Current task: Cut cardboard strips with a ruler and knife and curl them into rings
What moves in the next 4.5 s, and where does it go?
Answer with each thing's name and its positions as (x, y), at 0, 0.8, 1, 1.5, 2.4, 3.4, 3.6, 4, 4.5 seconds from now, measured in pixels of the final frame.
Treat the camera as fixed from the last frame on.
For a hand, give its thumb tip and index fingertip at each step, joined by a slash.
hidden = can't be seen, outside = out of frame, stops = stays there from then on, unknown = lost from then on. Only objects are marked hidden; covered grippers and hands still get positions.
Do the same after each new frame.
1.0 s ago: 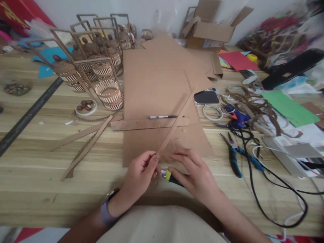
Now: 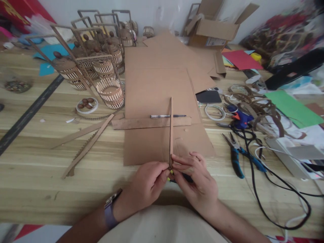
long narrow cardboard strip: (172, 137) (171, 138) (170, 139) (171, 139) (171, 140) (172, 144) (173, 145) (171, 144) (173, 147)
left hand: (167, 170)/(169, 178) (169, 170)/(168, 182) (169, 170)/(170, 181) (170, 170)/(171, 179) (168, 166)/(173, 170) (170, 167)/(175, 173) (171, 169)/(177, 173) (170, 164)/(175, 167) (171, 167)/(177, 171)

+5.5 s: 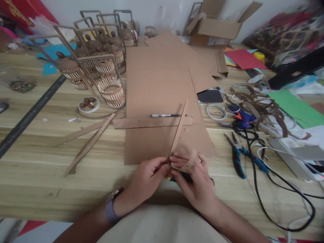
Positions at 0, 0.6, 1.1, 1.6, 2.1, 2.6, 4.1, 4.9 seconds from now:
long narrow cardboard strip: (173, 146) (174, 150) (172, 149) (172, 151) (174, 152) (172, 151) (170, 154) (172, 154)
left hand: (171, 164)/(176, 168) (171, 166)/(176, 174) (170, 165)/(175, 170) (171, 165)/(176, 168) (171, 167)/(176, 176) (168, 164)/(173, 169) (171, 167)/(174, 173) (169, 166)/(173, 172)

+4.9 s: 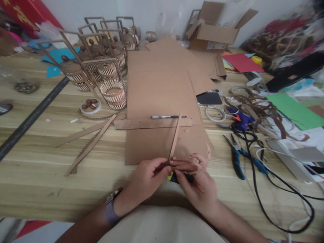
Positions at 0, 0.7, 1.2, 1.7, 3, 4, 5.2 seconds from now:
left hand: (169, 166)/(173, 172) (170, 167)/(173, 176) (170, 167)/(172, 176) (171, 167)/(175, 170) (171, 168)/(174, 178) (170, 166)/(171, 175) (167, 163)/(172, 171)

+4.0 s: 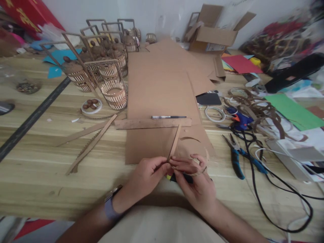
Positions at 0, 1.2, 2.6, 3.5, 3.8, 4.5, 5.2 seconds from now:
left hand: (170, 165)/(171, 174) (167, 162)/(171, 171) (175, 161)/(181, 164) (175, 159)/(180, 165) (174, 158)/(178, 163) (176, 159)/(179, 165) (175, 160)/(177, 167)
right hand: (176, 168)/(175, 170) (176, 168)/(173, 168) (184, 162)/(179, 159) (184, 161)/(179, 157) (177, 161)/(176, 158) (182, 161)/(178, 157) (184, 161)/(179, 157)

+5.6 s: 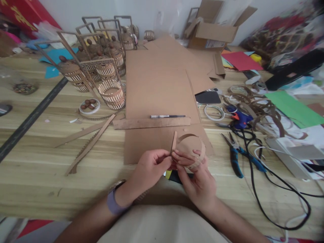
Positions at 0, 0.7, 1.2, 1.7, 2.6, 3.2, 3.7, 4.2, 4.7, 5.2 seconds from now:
left hand: (174, 158)/(179, 166) (174, 158)/(182, 164) (174, 154)/(179, 162) (173, 155)/(176, 162) (172, 155)/(177, 159) (171, 155)/(172, 164) (173, 154)/(174, 163) (175, 155)/(177, 161) stops
right hand: (179, 163)/(175, 161) (182, 161)/(177, 156) (180, 161)/(173, 153) (182, 160)/(176, 154) (181, 160)/(176, 155) (180, 161)/(176, 157) (177, 159)/(176, 158) (180, 159)/(177, 157) (180, 159)/(177, 155) (182, 159)/(176, 155)

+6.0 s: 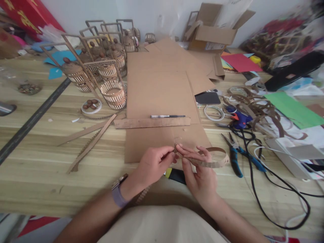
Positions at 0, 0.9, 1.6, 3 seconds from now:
long narrow cardboard strip: (176, 151) (177, 149) (178, 151) (182, 146)
left hand: (176, 153)/(178, 161) (179, 151)/(182, 154) (180, 149)/(179, 159) (178, 154)/(176, 161)
right hand: (184, 157)/(178, 150) (184, 158)/(182, 158) (178, 159)/(181, 157) (182, 148)/(183, 151)

